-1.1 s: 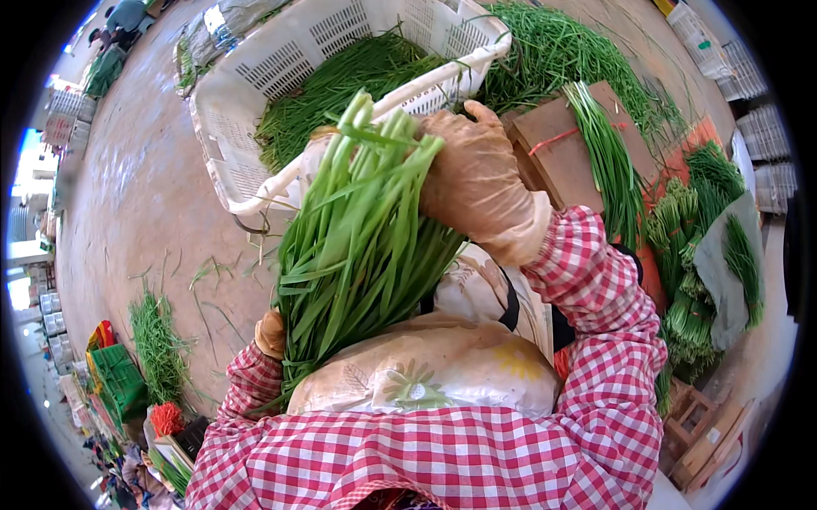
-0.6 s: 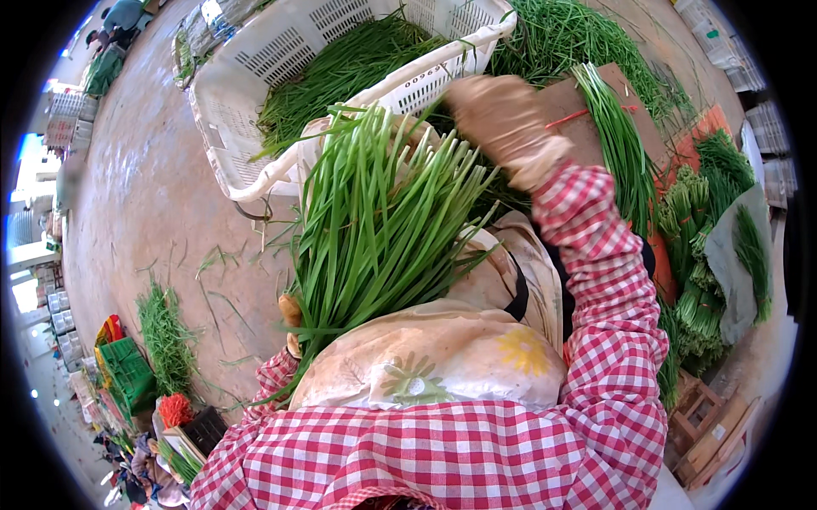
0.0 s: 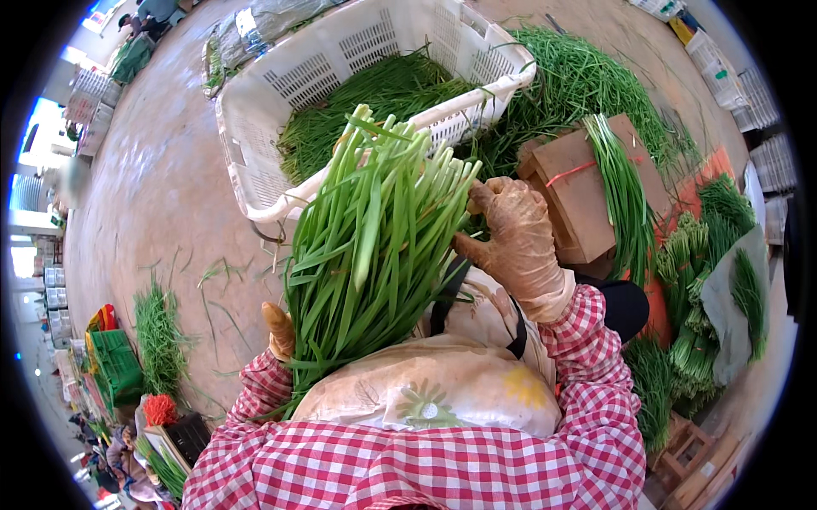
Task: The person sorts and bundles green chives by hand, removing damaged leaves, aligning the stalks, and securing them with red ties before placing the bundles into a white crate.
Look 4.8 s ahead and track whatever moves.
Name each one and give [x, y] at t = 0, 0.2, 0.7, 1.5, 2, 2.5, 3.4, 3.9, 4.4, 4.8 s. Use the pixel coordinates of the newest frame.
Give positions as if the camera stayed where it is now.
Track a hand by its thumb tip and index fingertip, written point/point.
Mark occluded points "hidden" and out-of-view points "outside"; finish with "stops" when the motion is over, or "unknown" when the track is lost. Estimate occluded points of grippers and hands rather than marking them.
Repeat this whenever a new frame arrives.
large bunch of green chives: [368, 242] [376, 244] [387, 250] [370, 245] [384, 253] [393, 247] [426, 271] [417, 266] [396, 268] [395, 257]
single long-leaved chive stalk: hidden hidden hidden hidden hidden hidden hidden hidden [596, 185] [536, 206]
left hand: [265, 300]/[326, 270] [271, 292]/[332, 262] [272, 316]/[332, 281] [259, 299]/[320, 271] [286, 331]/[323, 297] [339, 363]/[350, 297] [366, 367]/[372, 309] [331, 359]/[346, 305] [325, 339]/[346, 294] [325, 319]/[348, 270]
right hand: [455, 233]/[462, 192] [466, 237]/[467, 215] [527, 182]/[533, 183] [460, 203]/[455, 187] [528, 200]/[533, 198] [467, 210]/[490, 116] [434, 223]/[444, 204] [545, 98]/[516, 111] [706, 166]/[698, 150] [670, 76]/[661, 69]

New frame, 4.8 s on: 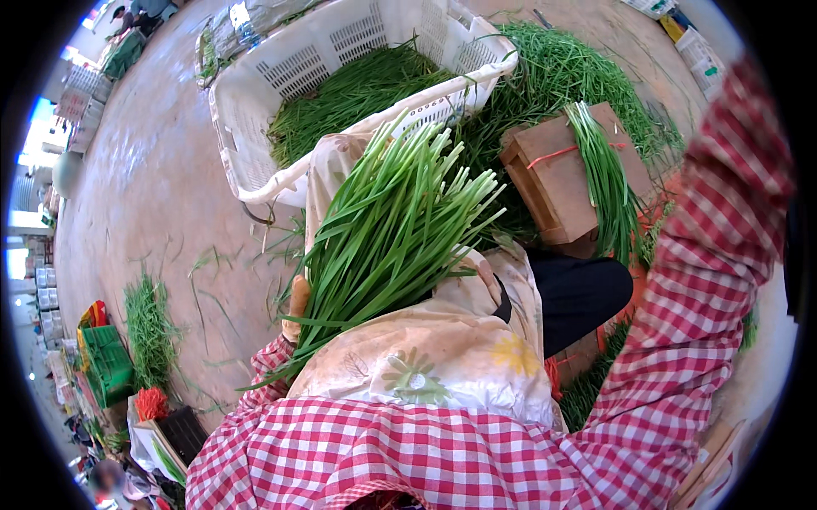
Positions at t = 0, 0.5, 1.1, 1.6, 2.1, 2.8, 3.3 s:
large bunch of green chives: [383, 232] [378, 252] [372, 228] [379, 234] [363, 226] [359, 213] [365, 215]
single long-leaved chive stalk: [517, 180] [381, 222] hidden hidden hidden hidden hidden
left hand: [315, 291]/[338, 246] [335, 299]/[354, 244] [336, 325]/[340, 289] [334, 323]/[338, 281] [314, 304]/[337, 265] [302, 288]/[337, 254] [317, 302]/[347, 265]
right hand: [641, 56]/[634, 51] [355, 115]/[340, 133] [496, 137]/[516, 126] [453, 130]/[446, 118] [411, 209]/[416, 194] [471, 183]/[469, 162] [470, 138]/[451, 121]

